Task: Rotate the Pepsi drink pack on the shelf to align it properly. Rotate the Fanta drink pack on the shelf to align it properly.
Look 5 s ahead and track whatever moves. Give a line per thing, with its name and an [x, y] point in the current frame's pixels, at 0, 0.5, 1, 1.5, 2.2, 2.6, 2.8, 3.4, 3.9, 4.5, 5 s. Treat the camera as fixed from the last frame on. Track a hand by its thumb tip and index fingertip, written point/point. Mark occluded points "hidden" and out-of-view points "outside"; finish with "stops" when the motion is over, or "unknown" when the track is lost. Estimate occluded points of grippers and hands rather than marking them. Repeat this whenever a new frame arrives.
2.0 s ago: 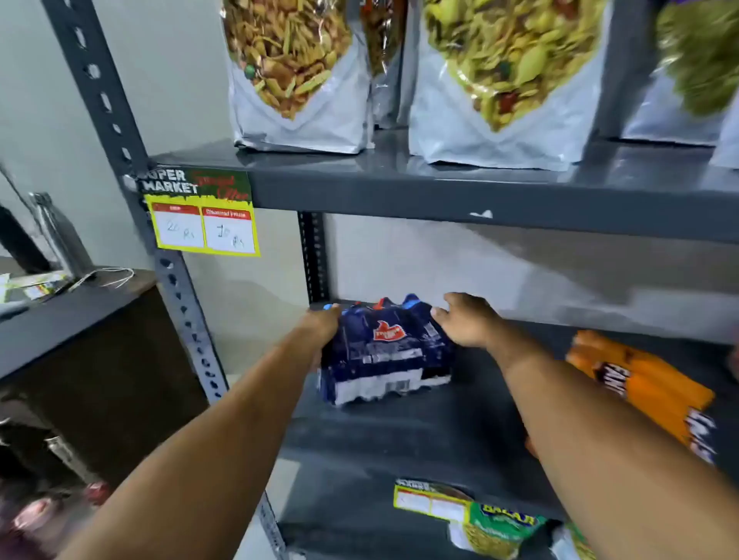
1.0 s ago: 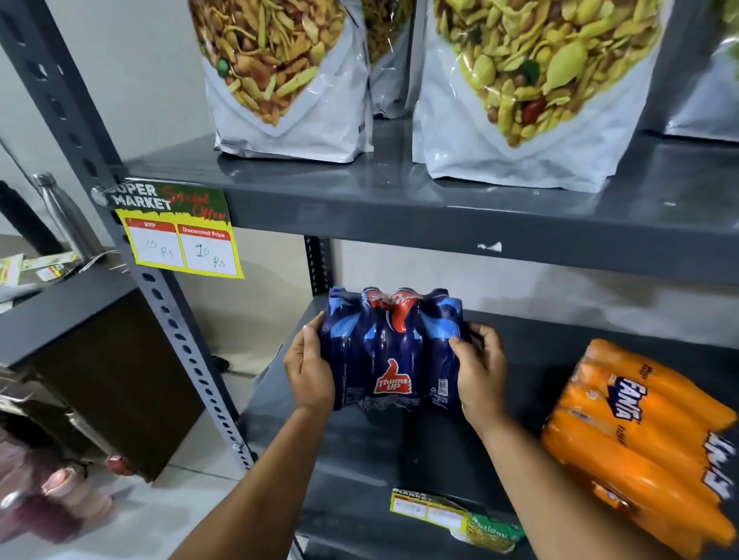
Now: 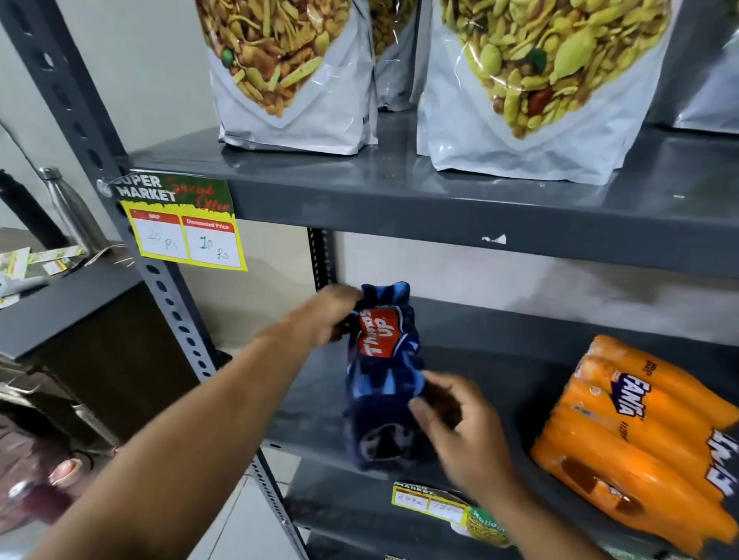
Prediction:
blue Thums Up bottle pack: [383, 375] [378, 369] [363, 371] [336, 373] [291, 359] stops
orange Fanta bottle pack: [641, 436] [641, 436] [641, 436] [641, 436] [686, 452] [696, 451] [673, 422] [584, 395] [612, 396] [617, 420] [628, 442]
left hand: [365, 295]/[367, 305] [320, 290]/[307, 278] [268, 335]/[300, 345] [256, 337]/[298, 345] [658, 485]/[581, 407] [664, 504]/[578, 417] [670, 478]/[554, 400] [607, 456]/[513, 422] [513, 360]/[523, 364] [513, 381]/[528, 384] [513, 399]/[539, 410]
right hand: [412, 407]/[414, 383] [461, 318]/[459, 308] [425, 339]/[408, 338] [424, 359]/[425, 343] [719, 393]/[688, 403] outside/[690, 404] [687, 333]/[662, 348] [583, 292]/[566, 289] [688, 351]/[662, 353] [721, 396]/[684, 371] outside/[701, 396]

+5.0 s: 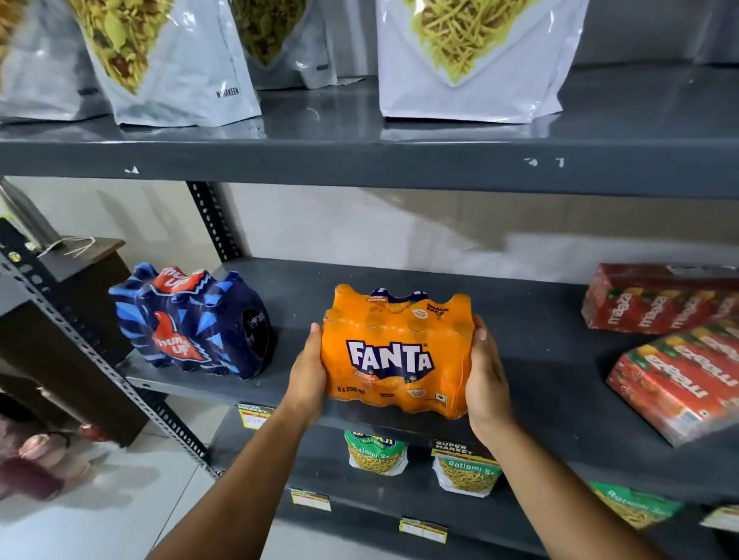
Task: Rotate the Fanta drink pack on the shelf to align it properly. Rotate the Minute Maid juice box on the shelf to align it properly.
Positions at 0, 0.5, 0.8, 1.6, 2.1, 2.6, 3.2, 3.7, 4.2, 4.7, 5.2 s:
red Maaza juice box pack: [684, 381] [684, 381] [684, 381] [659, 372] [659, 372] [696, 393] [709, 400] [691, 397] [692, 411] [691, 409] outside
left hand: [317, 326]/[347, 336] [308, 297]/[307, 287] [538, 336]/[506, 279] [672, 391]/[666, 392] [707, 397]/[656, 380] outside outside/[702, 413] [670, 371]/[690, 387] [676, 394]/[696, 402] [683, 391]/[702, 403] [499, 460]/[449, 407]
right hand: [480, 329]/[467, 313] [502, 307]/[511, 284] [702, 292]/[703, 279] outside outside outside outside outside outside outside [712, 429]/[726, 370]

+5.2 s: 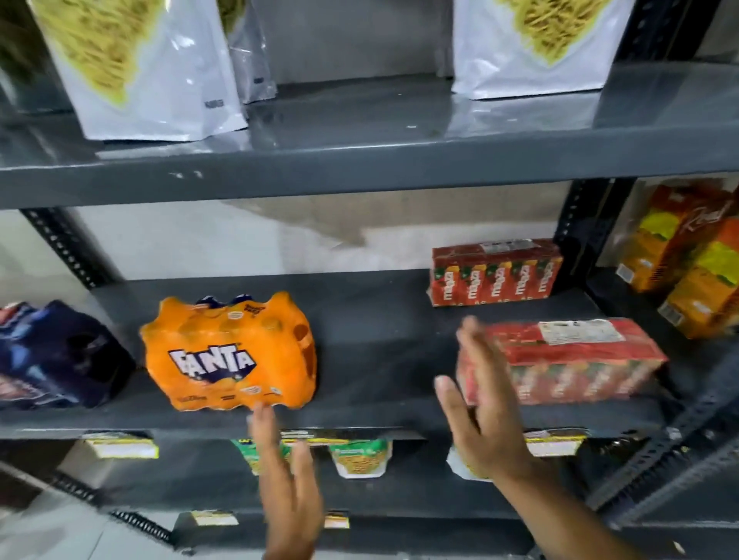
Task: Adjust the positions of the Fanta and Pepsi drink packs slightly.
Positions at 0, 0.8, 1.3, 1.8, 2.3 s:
blue Thums Up bottle pack: [55, 356] [55, 356] [55, 356] [43, 356] outside
orange Fanta bottle pack: [230, 353] [260, 358] [259, 358] [249, 360] [249, 360]
left hand: [295, 437]/[264, 398] [175, 373]/[218, 378] [172, 370]/[219, 369] outside outside
right hand: [440, 375]/[457, 326] [302, 390]/[321, 366] [292, 390]/[333, 359] [40, 398]/[73, 338] outside/[29, 325]

